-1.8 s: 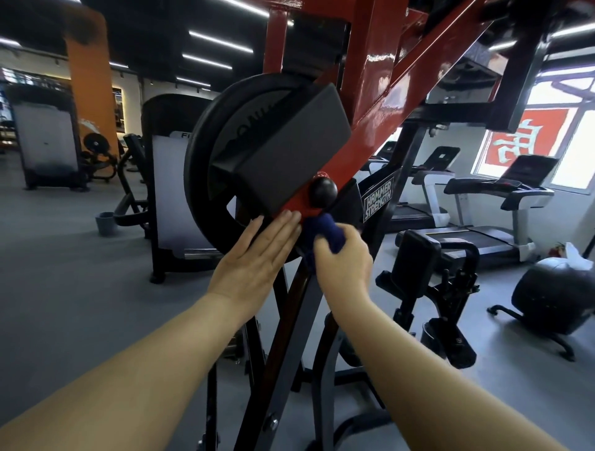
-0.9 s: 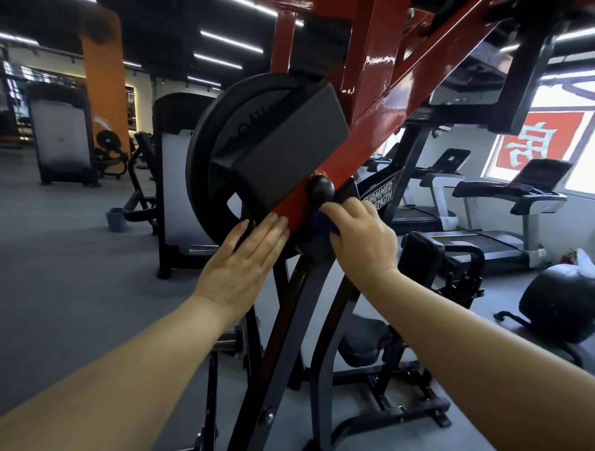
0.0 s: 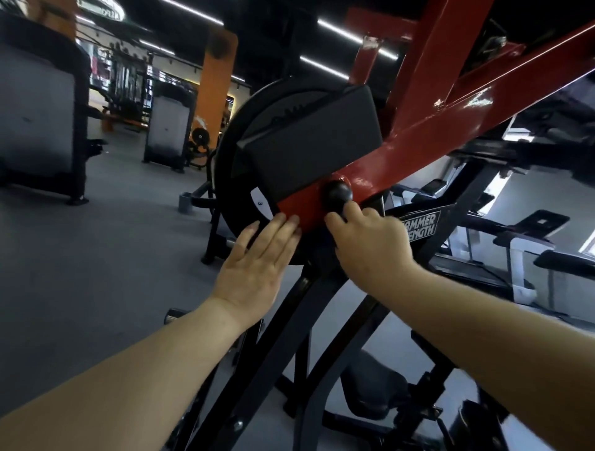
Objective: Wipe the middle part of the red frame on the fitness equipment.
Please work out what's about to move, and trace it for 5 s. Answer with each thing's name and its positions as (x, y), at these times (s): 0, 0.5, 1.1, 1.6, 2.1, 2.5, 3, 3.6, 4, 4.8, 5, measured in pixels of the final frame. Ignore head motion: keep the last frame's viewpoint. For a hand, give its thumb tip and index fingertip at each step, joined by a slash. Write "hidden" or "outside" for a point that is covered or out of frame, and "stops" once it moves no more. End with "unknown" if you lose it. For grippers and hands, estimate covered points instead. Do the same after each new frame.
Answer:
dark blue cloth: (337, 228) (353, 222) (421, 136) (466, 111) (460, 104) (457, 110) (544, 110) hidden hidden (568, 136) (539, 131)
left hand: (267, 265)/(290, 225) (293, 266)/(312, 234) (334, 214)/(353, 199) (373, 192)/(399, 173) (431, 123)/(463, 83) (426, 138)/(464, 87) (447, 142)/(495, 92) (453, 139)/(473, 105) (463, 134)/(499, 92) (460, 142)/(496, 100) (465, 146)/(496, 103)
right hand: (345, 255)/(338, 230) (357, 263)/(349, 224) (432, 144)/(432, 107) (480, 121)/(483, 85) (467, 108)/(455, 85) (452, 129)/(459, 93) (551, 130)/(548, 101) (547, 138)/(541, 131) (541, 140)/(536, 131) (538, 167)/(532, 144) (523, 153)/(513, 154)

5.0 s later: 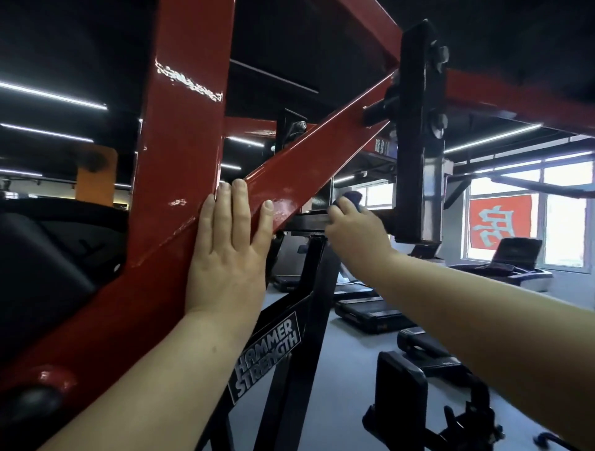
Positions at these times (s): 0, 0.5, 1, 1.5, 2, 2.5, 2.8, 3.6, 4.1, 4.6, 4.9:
dark blue cloth: (351, 200) (335, 211) (313, 232) (298, 291) (212, 351) (171, 382) (103, 389) (36, 362) outside outside outside
left hand: (253, 248)/(269, 191) (257, 250)/(270, 192) (260, 254)/(269, 193) (233, 268)/(259, 205) outside/(154, 413) outside outside outside outside outside outside
right hand: (346, 226)/(341, 226) (324, 249)/(312, 231) (311, 264)/(305, 265) (312, 292)/(281, 287) (233, 349)/(202, 330) (182, 417)/(157, 379) outside/(71, 443) (68, 429)/(16, 415) outside outside outside

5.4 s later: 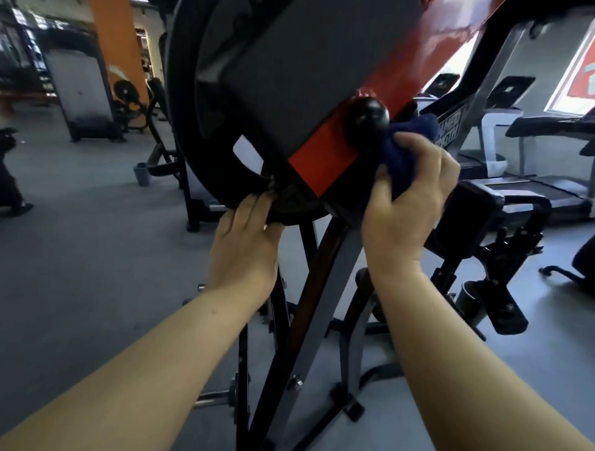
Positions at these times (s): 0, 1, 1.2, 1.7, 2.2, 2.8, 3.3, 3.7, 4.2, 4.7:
dark blue cloth: (405, 153) (292, 262) (267, 223) (246, 188) (254, 215) (248, 221) (258, 258) (268, 318) (264, 295) (225, 296)
left hand: (264, 249)/(277, 232) (285, 260)/(292, 250) (245, 227)/(230, 204) (226, 190)/(218, 144) (232, 194)/(224, 160) (227, 195)/(223, 161) (222, 211)/(242, 192) (209, 316)/(228, 311) (209, 303)/(233, 303) (213, 292)/(209, 298)
right hand: (384, 176)/(399, 144) (304, 286)/(290, 253) (262, 229)/(261, 191) (262, 189)/(250, 160) (264, 226)/(261, 195) (252, 230)/(252, 199) (253, 276)/(255, 253) (267, 330)/(277, 309) (259, 315)/(264, 292) (222, 303)/(223, 291)

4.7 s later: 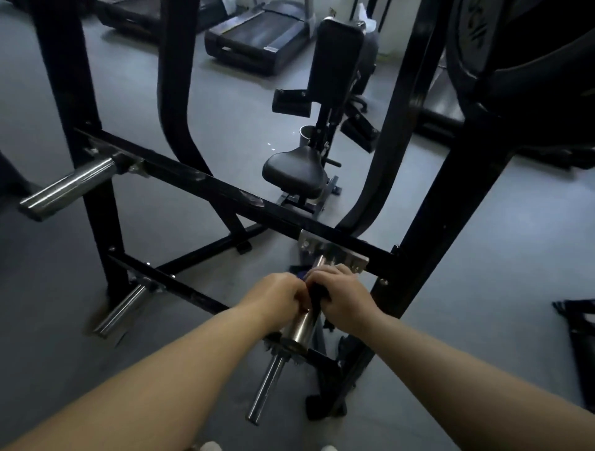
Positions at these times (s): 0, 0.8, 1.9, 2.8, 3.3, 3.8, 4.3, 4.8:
dark blue cloth: (314, 286) (322, 290) (283, 314) (320, 326) (383, 244) (305, 207) (245, 181) (262, 191)
left hand: (302, 297)/(310, 305) (298, 311)/(305, 283) (304, 328)/(260, 282) (289, 315)/(299, 301) (300, 254)/(313, 226) (235, 224)/(258, 194) (212, 209)/(232, 181) (199, 205)/(226, 179)
right hand: (320, 295)/(303, 285) (318, 305)/(317, 294) (277, 313)/(275, 312) (324, 327)/(326, 312) (375, 261)/(380, 238) (311, 233)/(299, 209) (257, 210)/(245, 183) (270, 216)/(265, 192)

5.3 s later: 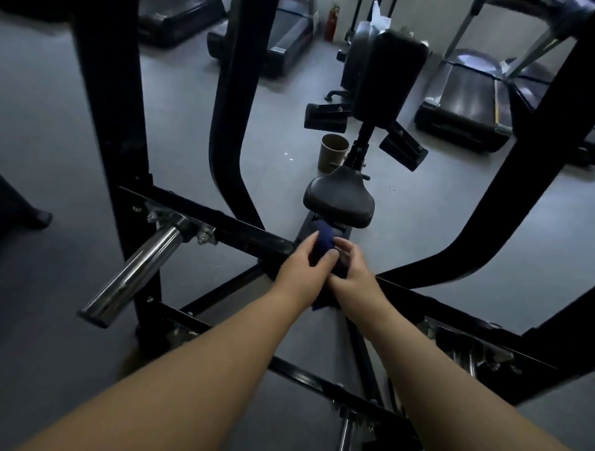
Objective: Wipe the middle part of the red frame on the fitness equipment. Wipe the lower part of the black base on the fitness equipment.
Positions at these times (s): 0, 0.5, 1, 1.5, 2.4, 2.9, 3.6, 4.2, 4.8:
dark blue cloth: (324, 244) (264, 241) (257, 228) (188, 210) (175, 189) (258, 232) (319, 216) hidden outside
left hand: (333, 252)/(322, 228) (259, 252)/(265, 217) (259, 249)/(270, 217) (181, 206)/(190, 188) (170, 208)/(189, 191) (253, 262)/(279, 246) (313, 196)/(335, 186) unknown
right hand: (321, 271)/(329, 240) (337, 294)/(339, 259) (285, 270)/(285, 238) (228, 247)/(224, 211) (246, 236)/(237, 220) (329, 293)/(336, 260) (396, 250)/(400, 219) unknown

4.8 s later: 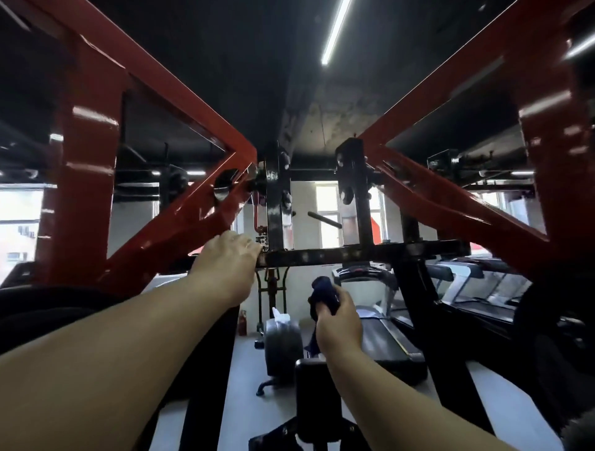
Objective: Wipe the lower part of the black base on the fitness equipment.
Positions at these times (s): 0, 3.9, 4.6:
dark blue cloth: (323, 298) (235, 189) (155, 237)
left hand: (254, 267)/(260, 243) (162, 250)/(182, 225) (93, 249)/(130, 235)
right hand: (322, 302)/(323, 286) (234, 216)/(232, 189) (153, 264)/(145, 239)

